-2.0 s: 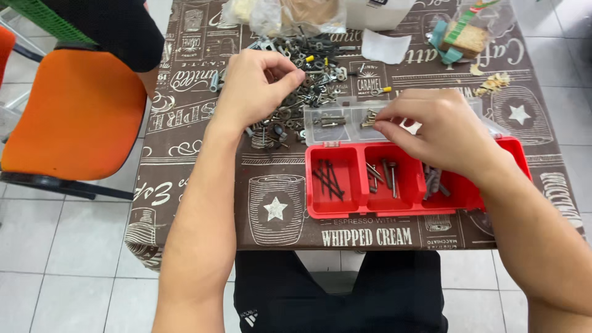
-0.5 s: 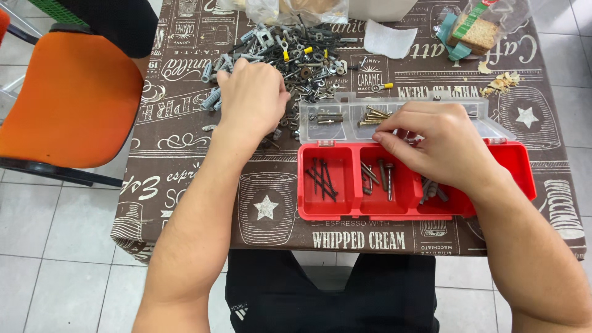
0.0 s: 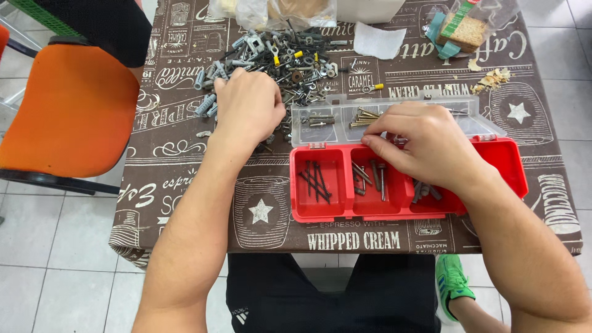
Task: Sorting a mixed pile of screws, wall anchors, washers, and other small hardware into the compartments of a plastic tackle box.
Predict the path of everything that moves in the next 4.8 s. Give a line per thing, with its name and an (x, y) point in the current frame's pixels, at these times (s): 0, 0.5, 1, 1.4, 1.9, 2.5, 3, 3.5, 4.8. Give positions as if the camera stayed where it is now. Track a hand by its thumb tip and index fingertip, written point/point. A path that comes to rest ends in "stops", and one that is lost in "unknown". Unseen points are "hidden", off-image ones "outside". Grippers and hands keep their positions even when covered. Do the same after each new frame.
brass screw: hidden (369, 113) (363, 109) (369, 114) (387, 100) (360, 110) (358, 111) hidden hidden
left hand: (270, 107)/(277, 116) (357, 123)/(360, 123) (350, 111)/(354, 104) (359, 124)/(362, 117) (354, 122)/(356, 92) (320, 87)/(315, 78) (317, 85)/(309, 78) (286, 88)/(286, 81) (355, 113)/(362, 118)
right hand: (367, 142)/(368, 143) (372, 135)/(378, 115) (372, 132)/(374, 116) (370, 125)/(371, 100) (377, 115)/(378, 100) (366, 114)/(364, 113) (367, 113)/(363, 113) (368, 117)/(361, 118) (379, 136)/(373, 124)

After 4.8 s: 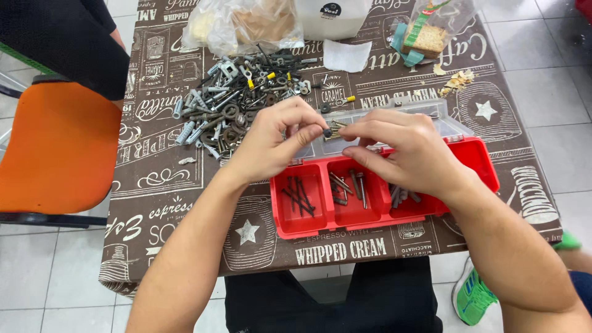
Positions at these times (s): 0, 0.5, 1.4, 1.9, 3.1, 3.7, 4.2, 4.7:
short dark bolt: (328, 132) (337, 149) (349, 173) hidden hidden (341, 201) stops
dark nut: hidden hidden hidden hidden (345, 156) (409, 96) (390, 112) (387, 107)
left hand: (321, 130)/(329, 134) (336, 147)/(339, 152) (278, 109)/(274, 111) (252, 112)/(253, 111) (343, 162)/(344, 160) (319, 124)/(315, 129) (308, 120)/(306, 124) (284, 115)/(276, 114)
right hand: (346, 150)/(338, 139) (346, 153)/(340, 149) (352, 179)/(348, 173) (348, 178)/(347, 170) (344, 167)/(349, 160) (409, 100)/(410, 94) (395, 121)/(391, 117) (396, 115)/(391, 112)

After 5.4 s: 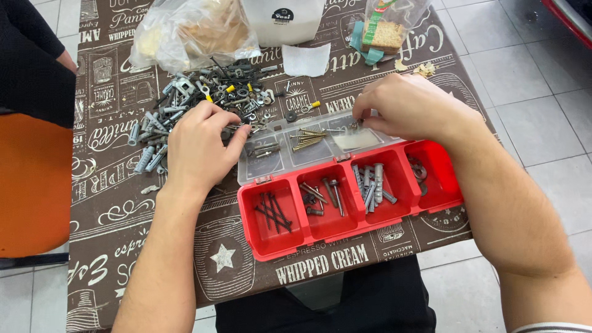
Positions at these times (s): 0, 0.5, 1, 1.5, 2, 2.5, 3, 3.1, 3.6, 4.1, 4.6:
small metal washer: hidden hidden hidden hidden hidden hidden hidden hidden (295, 143) (316, 150) (411, 156)
left hand: (246, 130)/(237, 129) (242, 128)/(232, 127) (242, 128)/(233, 127) (235, 136)/(234, 126) (239, 138)/(242, 132) (223, 135)/(236, 133) (246, 135)/(246, 133) (244, 132)/(241, 136) (287, 145)/(294, 146) (275, 131)/(276, 135) (264, 129)/(260, 133)
right hand: (370, 127)/(366, 125) (372, 127)/(365, 126) (374, 118)/(372, 115) (346, 151)/(348, 142) (330, 145)/(335, 142) (328, 146)/(332, 143) (327, 145)/(331, 141) (326, 145)/(332, 142) (308, 161)/(310, 150) (319, 148)/(320, 152) (420, 158)/(414, 157)

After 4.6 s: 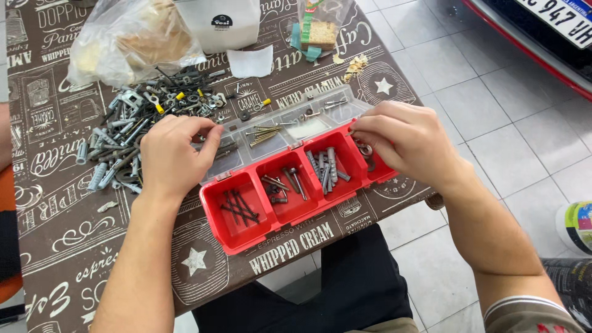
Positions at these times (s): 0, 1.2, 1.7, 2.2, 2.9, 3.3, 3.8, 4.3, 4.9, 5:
grey hex nut: hidden hidden hidden (238, 138) (248, 127) (257, 109) (297, 99) (299, 115) hidden hidden
left hand: (218, 129)/(215, 134) (212, 137)/(206, 138) (206, 136)/(200, 139) (240, 146)/(232, 132) (226, 131)/(220, 126) (198, 122)/(197, 127) (198, 133)/(198, 132) (202, 139)/(202, 138) (186, 135)/(191, 124) (186, 132)/(196, 119)
right hand: (359, 133)/(353, 133) (267, 141)/(276, 141) (257, 142)/(261, 144) (252, 137)/(246, 135) (254, 128)/(254, 130) (263, 116)/(268, 116) (306, 104)/(300, 98) (312, 103)/(311, 112) (277, 131)/(276, 126) (275, 137)/(274, 130)

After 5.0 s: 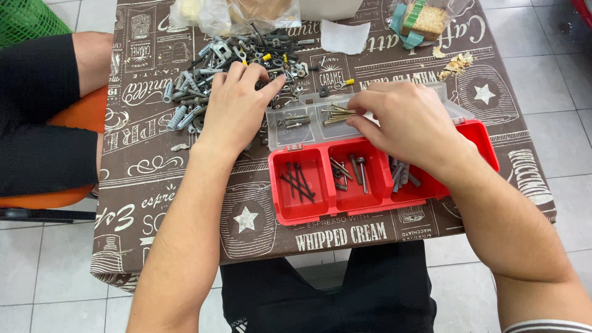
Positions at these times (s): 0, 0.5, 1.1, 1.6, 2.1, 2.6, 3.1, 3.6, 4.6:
short dark screw: hidden hidden hidden hidden hidden (338, 116) (337, 118) (350, 144) hidden
left hand: (265, 96)/(278, 85) (276, 98)/(273, 87) (273, 90)/(279, 88) (292, 98)/(292, 96) (293, 101)/(291, 101) (325, 124)/(331, 120) (328, 122)/(334, 122) (314, 107)/(312, 109) (232, 107)/(230, 99)
right hand: (357, 122)/(357, 115) (354, 129)/(355, 121) (348, 133)/(357, 126) (349, 129)/(359, 124) (350, 131)/(358, 124) (342, 127)/(340, 125) (339, 123)/(335, 122) (353, 142)/(354, 141) (342, 166)/(338, 162)

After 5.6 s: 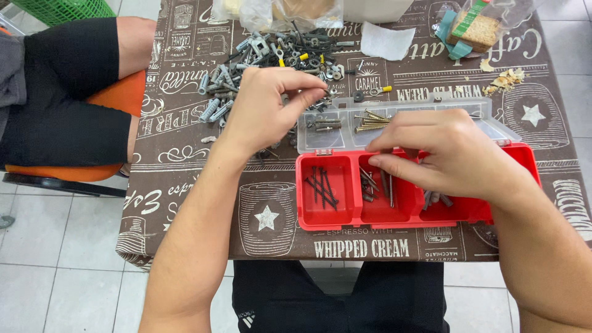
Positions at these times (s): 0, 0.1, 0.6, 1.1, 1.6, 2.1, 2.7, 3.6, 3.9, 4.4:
silver washer: (329, 92) (351, 100) (378, 122) (460, 121) hidden hidden hidden hidden hidden hidden
small grey fastener: hidden hidden hidden hidden hidden (340, 116) (361, 123) hidden hidden hidden
left hand: (325, 95)/(327, 94) (347, 106)/(352, 100) (366, 135)/(373, 132) (300, 98)/(303, 90) (285, 119)/(286, 116) (333, 122)/(336, 117) (356, 134)/(360, 125) (284, 90)/(291, 87) (285, 104)/(283, 100) (343, 116)/(337, 110)
right hand: (375, 165)/(370, 159) (377, 148)/(375, 135) (385, 128)/(385, 127) (468, 129)/(466, 126) (526, 166)/(516, 162) (474, 149)/(471, 146) (369, 129)/(365, 134) (380, 130)/(379, 134) (379, 132)/(378, 136) (372, 140)/(381, 125)

